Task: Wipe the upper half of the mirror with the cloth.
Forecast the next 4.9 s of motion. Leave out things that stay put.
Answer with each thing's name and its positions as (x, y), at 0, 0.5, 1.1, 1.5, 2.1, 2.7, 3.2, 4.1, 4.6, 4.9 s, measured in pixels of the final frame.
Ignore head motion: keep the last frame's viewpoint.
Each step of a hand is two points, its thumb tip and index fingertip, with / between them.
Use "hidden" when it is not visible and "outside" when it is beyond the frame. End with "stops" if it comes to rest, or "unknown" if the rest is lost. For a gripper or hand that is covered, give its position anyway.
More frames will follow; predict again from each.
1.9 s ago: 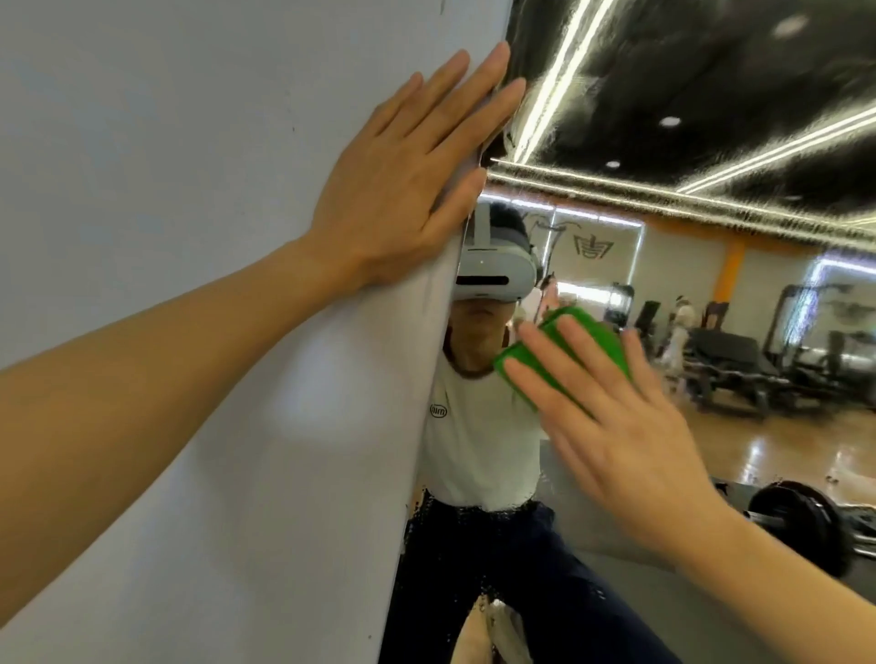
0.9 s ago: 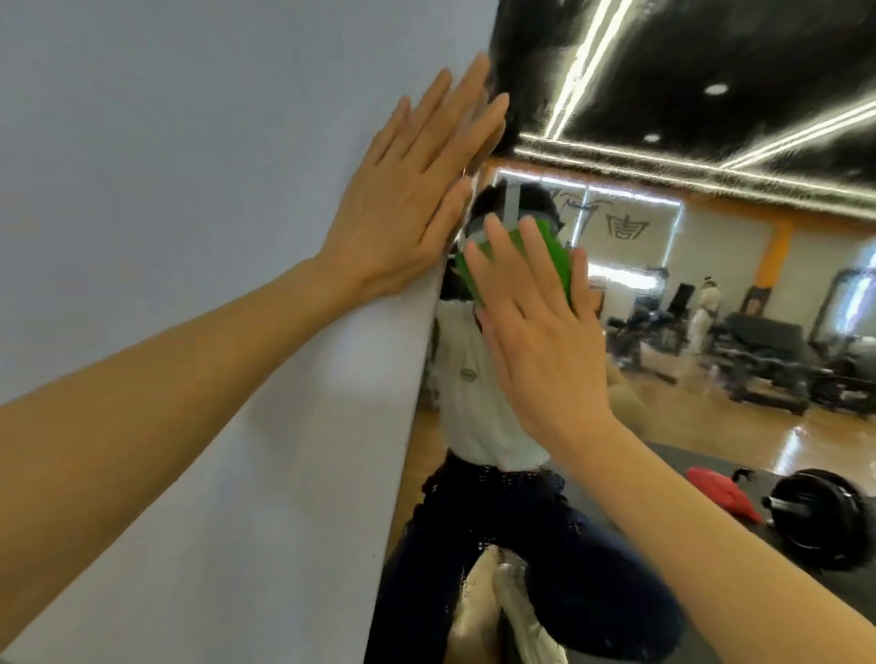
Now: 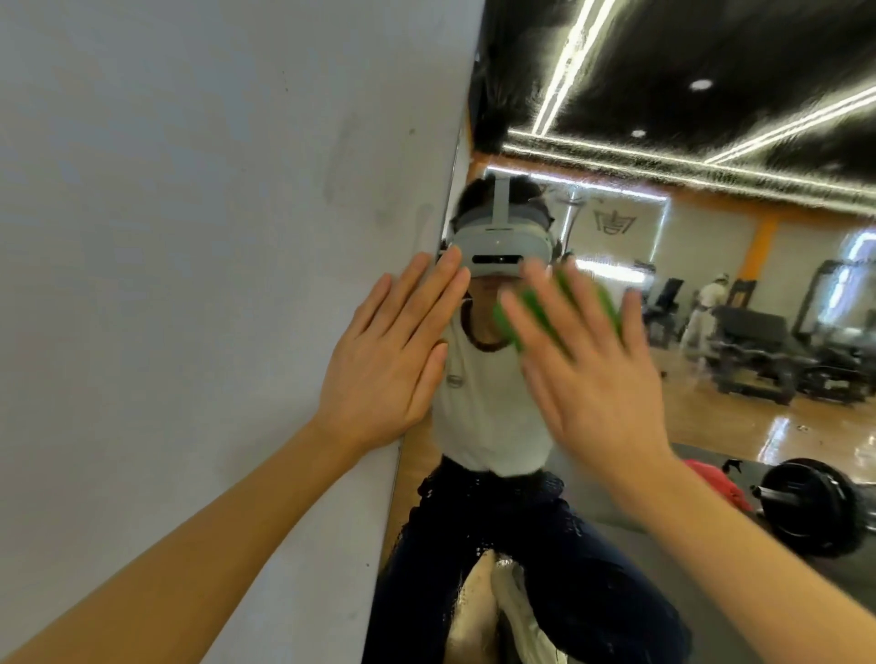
green folded cloth: (558, 315) (591, 277) (651, 263) (701, 230) (727, 294) outside (833, 367) outside outside (850, 341)
left hand: (439, 333)/(453, 262) (442, 332)/(454, 261) (439, 331)/(448, 256) (584, 324)/(594, 243) (589, 342)/(588, 267) (587, 345)/(586, 267) (587, 346)/(587, 268) (578, 344)/(589, 264) (592, 352)/(595, 267) (628, 365)/(617, 281)
right hand: (534, 343)/(517, 278) (566, 297)/(562, 232) (604, 288)/(631, 216) (657, 248)/(682, 175) (673, 312)/(713, 245) (854, 327)/outside (784, 366)/(849, 312) (861, 440)/outside outside (813, 350)/(831, 282)

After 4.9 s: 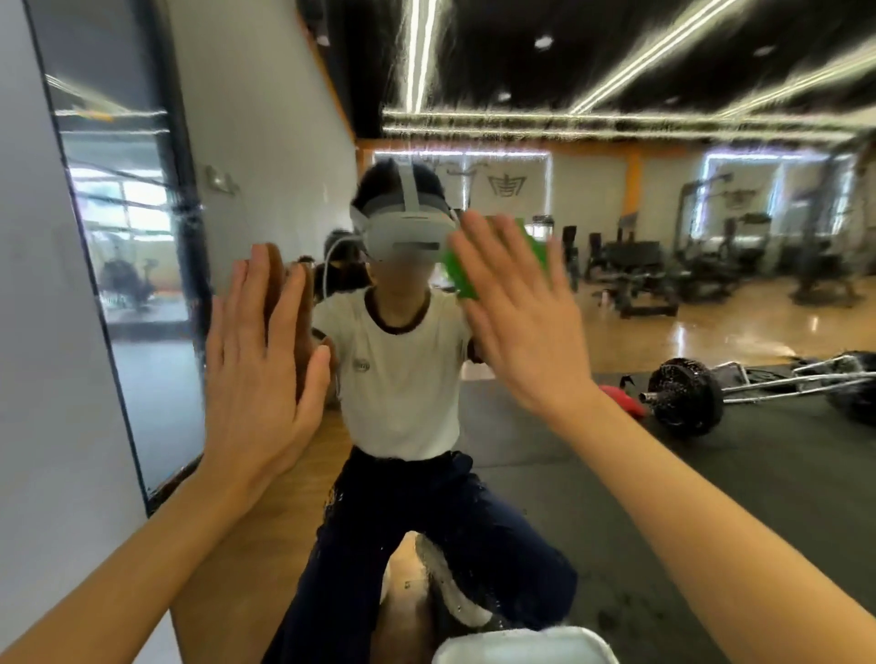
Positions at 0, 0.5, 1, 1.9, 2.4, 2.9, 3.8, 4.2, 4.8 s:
green folded cloth: (497, 270) (574, 354) (617, 350) (632, 219) (624, 337) (669, 329) (719, 403) (758, 216) (791, 298)
left hand: (318, 337)/(285, 261) (439, 306)/(444, 235) (448, 309)/(446, 237) (448, 311)/(441, 237) (450, 312)/(443, 238) (449, 310)/(441, 238) (501, 314)/(491, 240) (597, 319)/(612, 248) (597, 317)/(608, 246)
right hand: (473, 284)/(471, 223) (549, 369)/(561, 310) (588, 364)/(611, 302) (607, 228)/(626, 164) (595, 350)/(596, 292) (637, 344)/(643, 286) (686, 422)/(688, 367) (728, 225)/(747, 163) (754, 306)/(795, 251)

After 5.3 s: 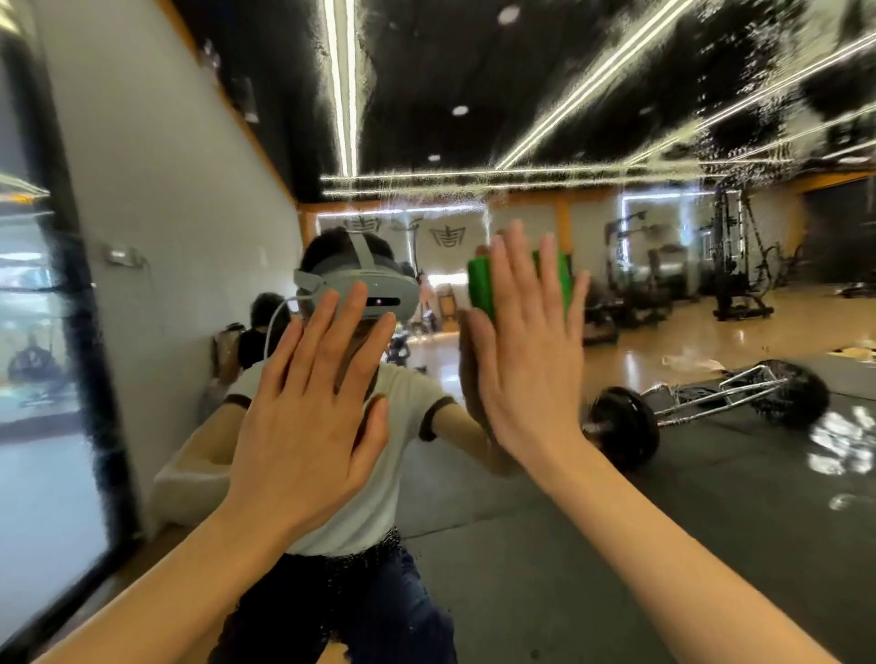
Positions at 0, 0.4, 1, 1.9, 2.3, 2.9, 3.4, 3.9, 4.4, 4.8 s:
green folded cloth: (520, 289) (538, 225) (424, 263) (568, 380) (659, 418) (622, 395) (616, 366) (587, 389) (563, 507) (565, 610)
left hand: (380, 382)/(375, 301) (380, 386)/(377, 302) (381, 386)/(379, 304) (430, 425)/(410, 344) (432, 425)/(412, 341) (432, 423)/(411, 344) (429, 421)/(408, 343) (423, 419)/(404, 343) (319, 523)/(332, 443) (280, 600)/(274, 516)
right hand: (484, 297)/(508, 232) (499, 233)/(532, 169) (394, 292)/(393, 221) (529, 396)/(571, 335) (630, 415)/(676, 378) (604, 395)/(619, 340) (590, 370)/(593, 316) (561, 407)/(562, 349) (544, 523)/(526, 477) (548, 630)/(531, 591)

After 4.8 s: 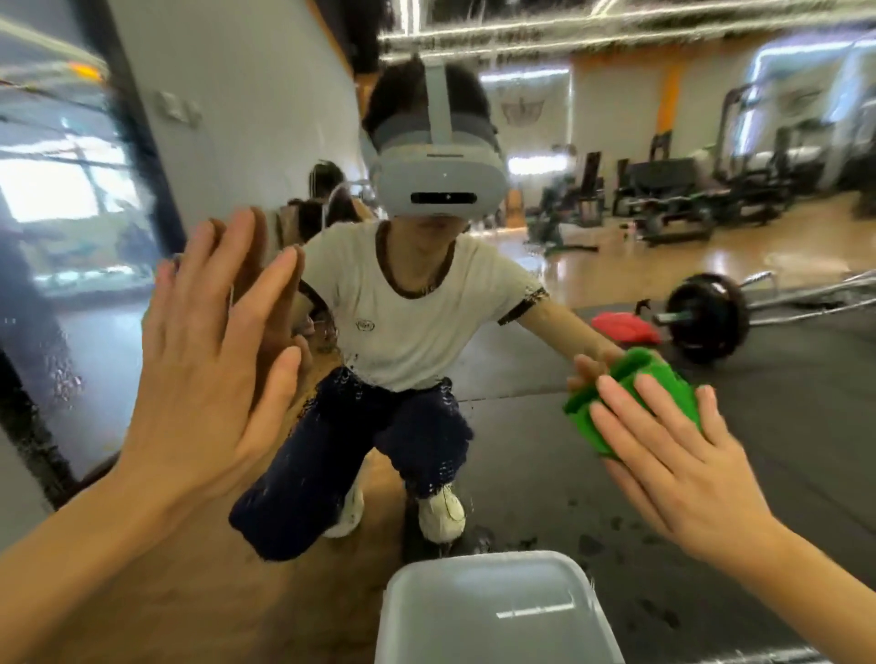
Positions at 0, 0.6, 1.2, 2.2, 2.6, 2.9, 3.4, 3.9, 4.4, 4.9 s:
green folded cloth: (634, 408) (583, 427) (558, 411) (461, 402) (445, 190) (431, 189) (385, 256) (370, 248) (302, 295) (266, 358)
left hand: (290, 339)/(278, 243) (290, 336)/(277, 235) (291, 334)/(275, 235) (285, 331)/(267, 229) (290, 339)/(272, 232) (284, 335)/(268, 229) (290, 334)/(264, 229) (145, 344)/(93, 233) (148, 338)/(95, 233) (148, 337)/(94, 231)
right hand: (606, 435)/(595, 378) (563, 458)/(541, 405) (531, 436)/(525, 364) (444, 433)/(428, 369) (419, 232)/(434, 128) (403, 214)/(392, 103) (367, 292)/(348, 196) (342, 269)/(343, 171) (283, 322)/(275, 229) (257, 378)/(234, 295)

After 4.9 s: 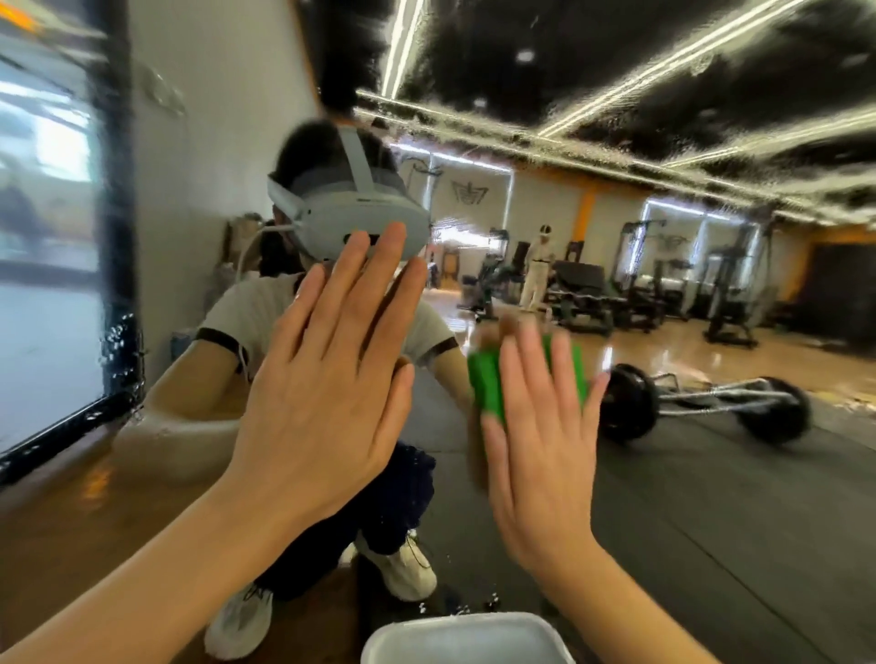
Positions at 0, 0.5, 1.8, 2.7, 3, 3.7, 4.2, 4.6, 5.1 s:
green folded cloth: (528, 385) (711, 304) (441, 432) (521, 415) (458, 408) (543, 343) (377, 429) (364, 468) (318, 478)
left hand: (406, 346)/(405, 241) (407, 347)/(405, 242) (403, 343)/(400, 244) (226, 373)/(202, 263) (229, 374)/(209, 269) (227, 374)/(207, 264) (232, 377)/(212, 264) (231, 376)/(214, 265) (147, 405)/(107, 279)
right hand: (495, 402)/(516, 325) (701, 309)/(760, 263) (387, 469)/(413, 390) (466, 440)/(510, 359) (436, 454)/(425, 365) (511, 356)/(559, 283) (352, 463)/(328, 385) (340, 499)/(327, 427) (298, 509)/(273, 441)

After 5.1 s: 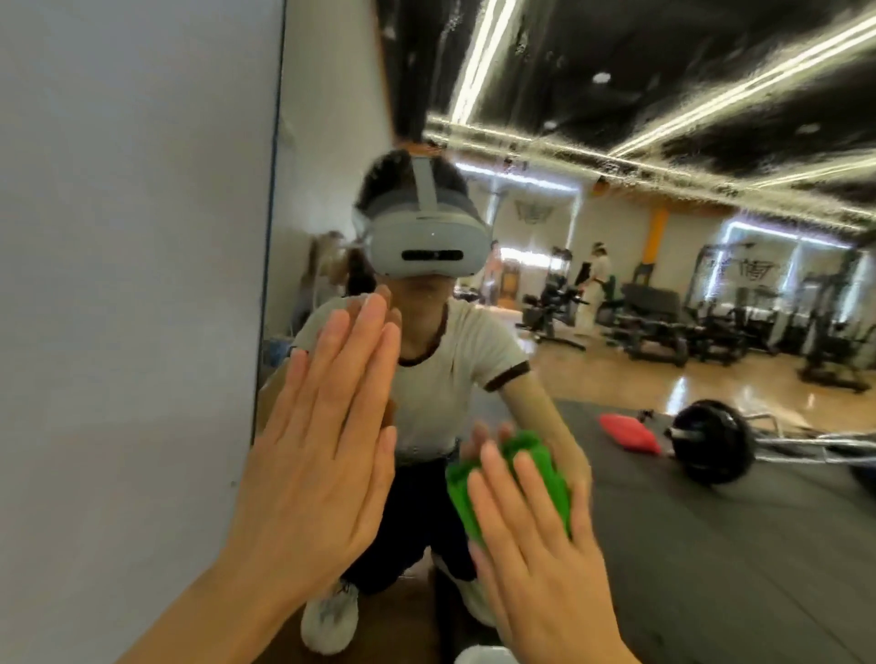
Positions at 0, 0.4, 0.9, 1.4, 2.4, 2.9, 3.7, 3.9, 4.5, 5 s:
green folded cloth: (508, 493) (533, 286) (511, 275) (479, 272) (430, 291) (428, 315) (361, 459) (367, 361) (313, 259) (314, 390)
left hand: (387, 414)/(379, 307) (349, 398)/(333, 296) (350, 398)/(333, 296) (314, 400)/(299, 300) (310, 407)/(294, 311) (276, 415)/(257, 320) (239, 418)/(208, 322) (231, 418)/(199, 326) (226, 416)/(191, 330) (213, 466)/(204, 382)
right hand: (478, 520)/(476, 455) (485, 311)/(527, 220) (471, 305)/(505, 213) (438, 292)/(469, 195) (380, 321)/(400, 221) (388, 336)/(405, 244) (343, 493)/(312, 420) (338, 394)/(322, 300) (283, 288)/(284, 195) (288, 417)/(283, 332)

